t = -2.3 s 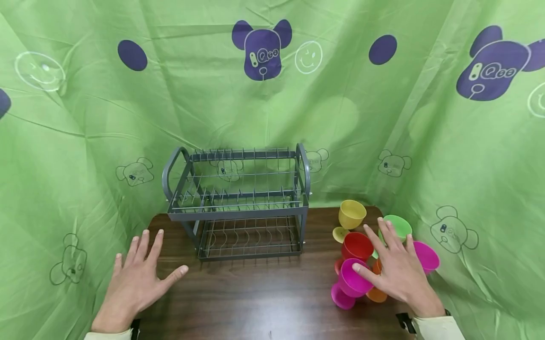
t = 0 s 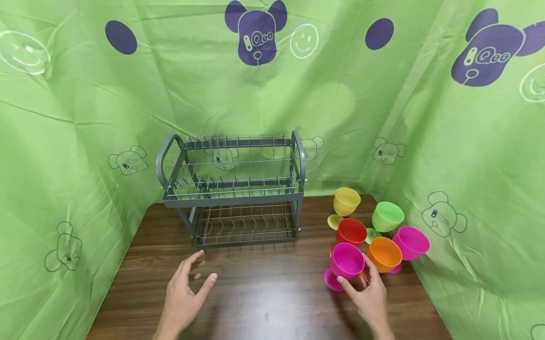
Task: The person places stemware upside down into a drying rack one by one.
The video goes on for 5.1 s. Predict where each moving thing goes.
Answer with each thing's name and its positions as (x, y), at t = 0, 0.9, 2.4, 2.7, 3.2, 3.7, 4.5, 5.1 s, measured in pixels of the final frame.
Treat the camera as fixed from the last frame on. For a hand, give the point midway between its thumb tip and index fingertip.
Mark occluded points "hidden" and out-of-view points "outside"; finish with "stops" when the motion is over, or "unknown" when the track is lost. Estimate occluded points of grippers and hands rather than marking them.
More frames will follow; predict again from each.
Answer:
pink plastic goblet: (344, 265) (343, 263) (301, 251) (289, 252) (273, 255) (266, 262) (265, 263) (266, 256)
left hand: (206, 265) (218, 270) (231, 262) (241, 260) (252, 257) (252, 261) (253, 264) (247, 260)
right hand: (351, 268) (347, 266) (301, 255) (289, 256) (272, 259) (261, 265) (259, 269) (278, 269)

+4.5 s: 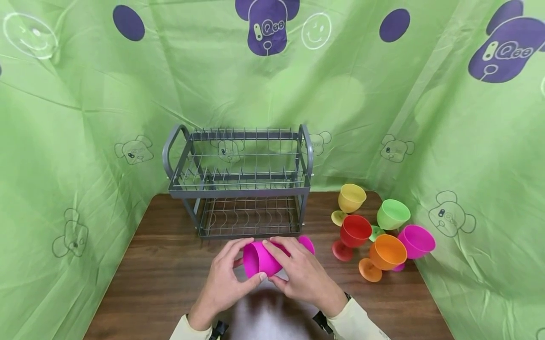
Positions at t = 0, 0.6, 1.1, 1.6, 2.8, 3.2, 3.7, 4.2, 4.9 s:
pink plastic goblet: (270, 258) (271, 251) (274, 249) (283, 252) (285, 254) (280, 252) (278, 235) (272, 207) (234, 161)
left hand: (258, 258) (252, 254) (253, 253) (256, 260) (258, 262) (252, 261) (225, 245) (185, 223) (173, 199)
right hand: (263, 263) (282, 264) (287, 262) (289, 257) (291, 255) (287, 251) (285, 234) (276, 205) (233, 154)

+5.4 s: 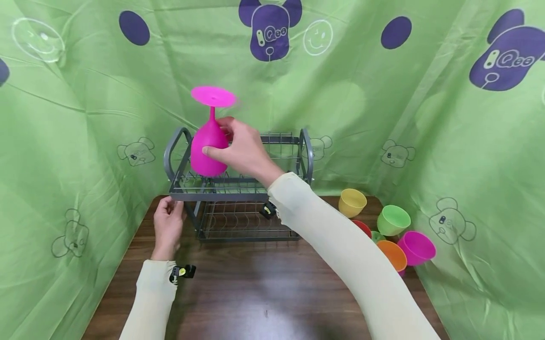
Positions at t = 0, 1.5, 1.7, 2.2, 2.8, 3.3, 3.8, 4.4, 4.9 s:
left hand: (177, 199) (178, 198) (178, 198) (177, 200) (180, 211) (204, 223) (224, 238) (236, 247) (249, 260)
right hand: (207, 134) (201, 143) (201, 143) (208, 140) (225, 164) (264, 195) (304, 222) (349, 239) (379, 258)

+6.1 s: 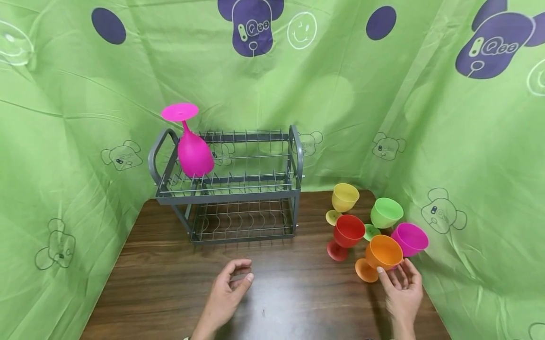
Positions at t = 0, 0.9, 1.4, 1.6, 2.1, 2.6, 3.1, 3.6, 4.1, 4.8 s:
orange plastic goblet: (380, 257) (379, 258) (376, 258) (373, 257) (355, 252) (316, 261) (295, 267) (286, 272) (284, 272) (282, 268)
left hand: (251, 272) (253, 274) (250, 273) (249, 272) (248, 271) (253, 270) (261, 273) (265, 274) (267, 277) (263, 272)
right hand: (394, 267) (382, 264) (382, 265) (381, 265) (362, 258) (323, 265) (299, 270) (284, 280) (281, 284) (285, 281)

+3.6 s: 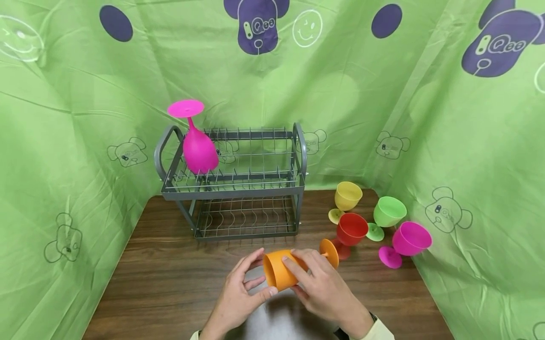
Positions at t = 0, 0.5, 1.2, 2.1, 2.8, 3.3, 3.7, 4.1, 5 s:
orange plastic goblet: (290, 266) (289, 267) (286, 263) (287, 258) (291, 261) (289, 259) (291, 246) (289, 228) (257, 147)
left hand: (268, 270) (270, 273) (266, 268) (263, 267) (267, 272) (263, 271) (244, 263) (214, 249) (173, 213)
right hand: (287, 276) (284, 280) (288, 277) (296, 267) (296, 265) (293, 263) (298, 249) (295, 230) (257, 144)

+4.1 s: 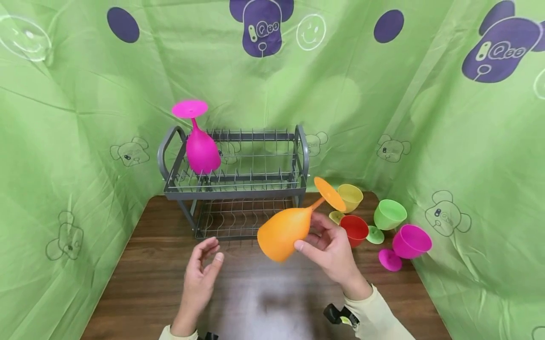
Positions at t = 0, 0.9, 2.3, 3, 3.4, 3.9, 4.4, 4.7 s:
orange plastic goblet: (290, 229) (260, 148) (236, 144) stops
left hand: (215, 248) (175, 212) (178, 204) (177, 203) (177, 205) (191, 210) (221, 219) (237, 231)
right hand: (297, 231) (261, 145) (235, 143) (239, 136) (244, 139) (260, 154) (288, 184) (312, 200)

